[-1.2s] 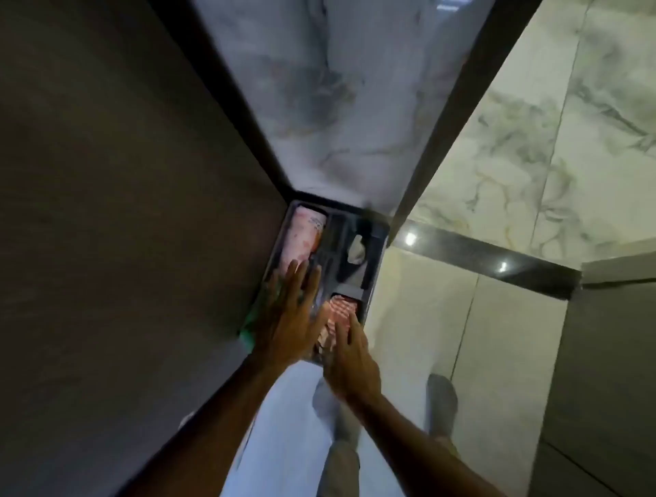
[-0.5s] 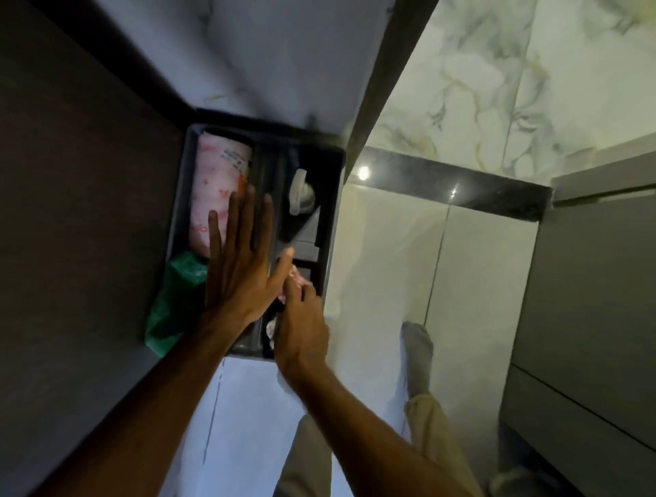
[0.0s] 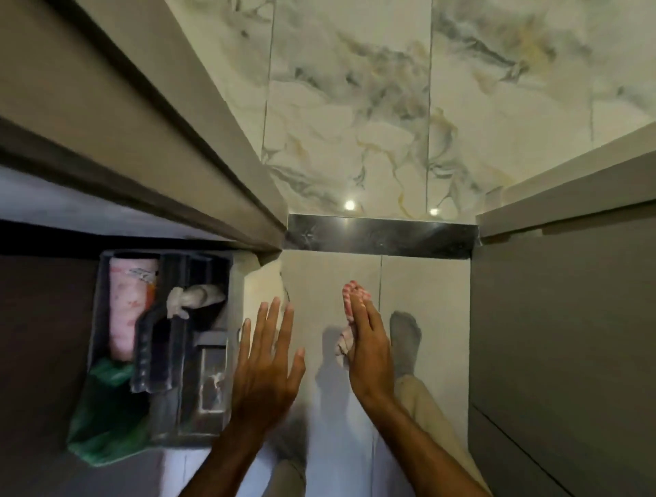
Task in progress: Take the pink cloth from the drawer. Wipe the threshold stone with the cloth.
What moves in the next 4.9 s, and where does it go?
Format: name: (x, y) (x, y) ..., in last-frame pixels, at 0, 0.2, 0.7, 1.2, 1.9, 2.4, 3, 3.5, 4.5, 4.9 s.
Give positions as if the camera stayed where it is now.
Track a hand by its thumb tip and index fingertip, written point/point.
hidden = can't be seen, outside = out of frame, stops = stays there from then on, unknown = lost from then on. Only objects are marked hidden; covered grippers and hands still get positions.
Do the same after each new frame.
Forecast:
pink and white striped cloth: (352, 305) (377, 273) (356, 241) (327, 250) (311, 218) (343, 217) (364, 222) (380, 216) (452, 223) (458, 241)
left hand: (296, 348)/(283, 315) (343, 315)/(325, 294) (327, 283)/(312, 267) (318, 288)/(300, 272) (318, 286)/(300, 271) (325, 278)/(313, 262) (348, 277)/(339, 259) (358, 273)/(350, 252) (389, 274)/(386, 251) (390, 276)/(386, 253)
right hand: (356, 309)/(358, 289) (385, 276)/(384, 261) (347, 254)/(358, 238) (324, 266)/(321, 248) (303, 235)/(306, 215) (332, 232)/(342, 214) (358, 236)/(366, 218) (371, 228)/(382, 211) (439, 228)/(453, 217) (443, 243)/(458, 232)

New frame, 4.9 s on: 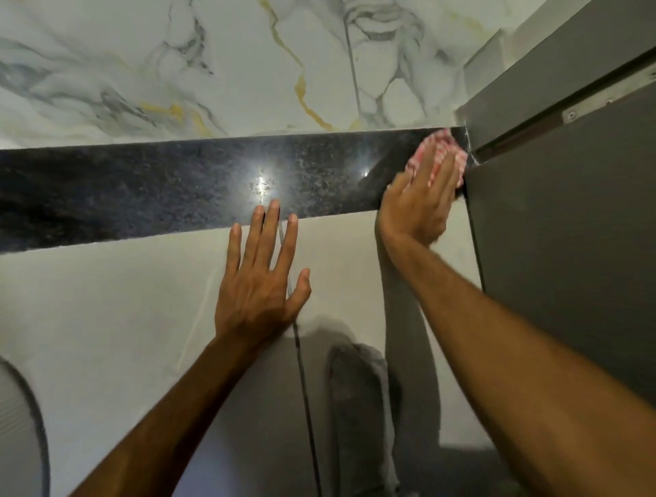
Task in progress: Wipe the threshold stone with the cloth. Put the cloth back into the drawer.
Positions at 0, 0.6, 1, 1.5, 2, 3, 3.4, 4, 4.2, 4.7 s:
pink and white striped cloth: (439, 159) (427, 160) (378, 198) (346, 207) (194, 205) (18, 232) outside (74, 237) (200, 237) hidden
left hand: (308, 265)/(289, 212) (311, 264)/(291, 209) (288, 272)/(264, 222) (221, 304)/(193, 260) (191, 309)/(156, 274) (116, 331)/(59, 299) (112, 331)/(30, 314) (113, 331)/(53, 300) (110, 336)/(50, 306) unknown
right hand: (410, 169)/(437, 138) (396, 171)/(430, 146) (352, 222)/(385, 184) (330, 241)/(346, 190) (202, 251)/(189, 198) (52, 282)/(17, 230) (12, 296)/outside (112, 283)/(67, 239) (202, 288)/(195, 229) unknown

